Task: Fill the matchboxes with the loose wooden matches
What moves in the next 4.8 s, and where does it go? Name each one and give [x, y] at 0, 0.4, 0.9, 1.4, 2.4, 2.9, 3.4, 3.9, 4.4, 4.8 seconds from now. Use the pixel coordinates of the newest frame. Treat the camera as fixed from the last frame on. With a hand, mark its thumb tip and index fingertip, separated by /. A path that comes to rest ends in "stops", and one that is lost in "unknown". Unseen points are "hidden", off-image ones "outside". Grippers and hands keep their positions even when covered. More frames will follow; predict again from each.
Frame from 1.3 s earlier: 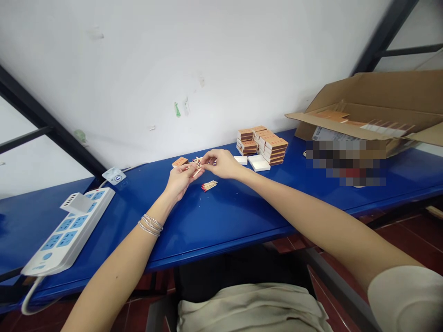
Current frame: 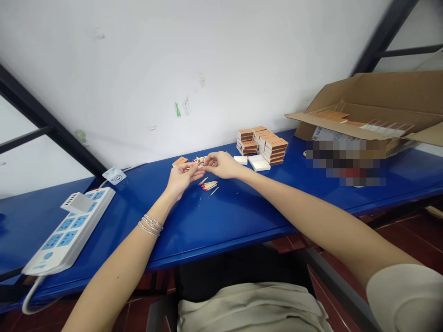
right hand: [204, 169]/[204, 167] [206, 167]/[204, 167] [209, 173]/[208, 174] [206, 171]/[208, 172] [206, 172]/[205, 170] [209, 170]/[206, 171] [206, 172]/[204, 170] [213, 177]/[211, 177] [207, 171]/[205, 171] [213, 174]/[212, 174]

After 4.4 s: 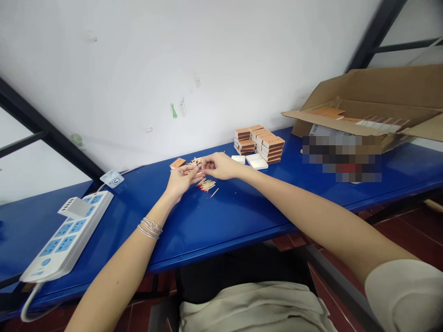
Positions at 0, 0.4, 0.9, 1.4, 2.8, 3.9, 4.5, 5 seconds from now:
left hand: [202, 167]/[200, 168] [193, 166]/[194, 168] [199, 166]/[198, 168] [206, 171]/[204, 169] [204, 173]/[200, 167] [200, 175]/[203, 177] [192, 171]/[192, 174] [193, 176]/[191, 178]
right hand: [205, 172]/[203, 172] [211, 174]/[209, 175] [212, 179]/[210, 179] [204, 170]/[199, 172] [203, 170]/[205, 171] [211, 169]/[209, 169] [216, 161]/[213, 160] [216, 164]/[214, 164]

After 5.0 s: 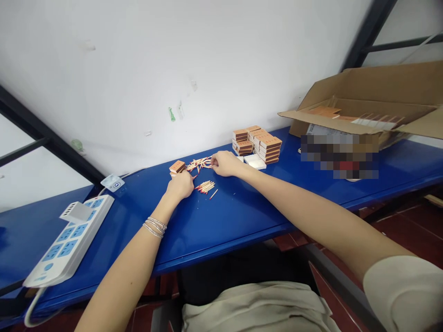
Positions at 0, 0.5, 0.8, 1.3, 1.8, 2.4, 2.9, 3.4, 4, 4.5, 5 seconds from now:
few red-tipped wooden matches: [190, 171] [193, 168] [194, 170] [196, 170] [187, 169] [196, 170] [195, 169] [194, 170] [200, 181] [199, 180] [204, 185]
right hand: [215, 166]/[213, 166] [195, 173]/[194, 171] [193, 172]/[197, 171] [194, 175]/[198, 174] [204, 176]/[204, 176] [198, 174]/[199, 175] [198, 175]/[200, 173] [198, 174]/[199, 174] [213, 183]/[210, 183] [213, 178]/[211, 178] [216, 168]/[213, 168]

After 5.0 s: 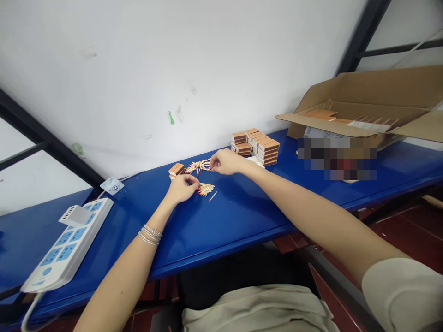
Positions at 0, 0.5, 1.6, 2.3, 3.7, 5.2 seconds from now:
pinch of red-tipped wooden matches: [207, 165] [207, 165] [212, 164] [207, 157] [203, 165] [200, 176]
left hand: [200, 184]/[199, 185] [201, 183]/[201, 186] [195, 185]/[196, 186] [199, 176]/[199, 175] [196, 190]/[194, 190] [196, 173]/[191, 172]
right hand: [216, 171]/[212, 171] [208, 170]/[218, 162] [218, 167]/[215, 164] [208, 159]/[202, 160] [203, 170]/[201, 171] [204, 184]/[200, 184]

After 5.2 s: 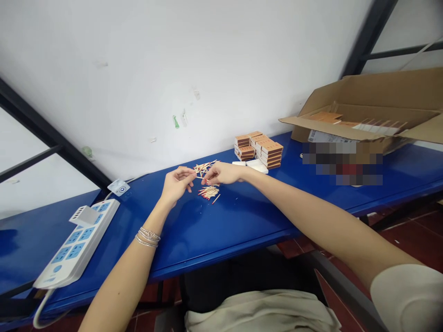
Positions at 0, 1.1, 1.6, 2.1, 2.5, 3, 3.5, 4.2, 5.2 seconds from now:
pinch of red-tipped wooden matches: [204, 178] [202, 182] [202, 186] [203, 184] [203, 189] [203, 190] [209, 192] hidden hidden
left hand: [200, 175]/[195, 174] [194, 184]/[196, 181] [193, 184]/[196, 181] [194, 185]/[196, 181] [193, 185]/[195, 181] [194, 186]/[196, 183] stops
right hand: [208, 186]/[204, 187] [205, 185]/[200, 184] [206, 188]/[200, 189] [206, 187]/[200, 185] [206, 189]/[201, 189] [204, 190]/[201, 189] [222, 168]/[229, 165] [226, 169]/[225, 164] [210, 186]/[207, 188]

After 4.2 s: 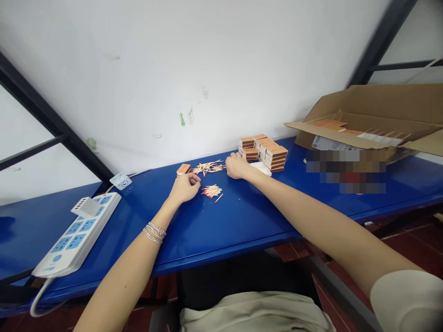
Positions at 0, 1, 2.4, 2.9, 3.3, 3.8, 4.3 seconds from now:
right hand: [229, 169]/[228, 164] [213, 185]/[209, 187] [222, 161]/[221, 164] [222, 169]/[221, 167] [219, 167]/[221, 169] [223, 165]/[224, 165] [219, 164]/[219, 168]

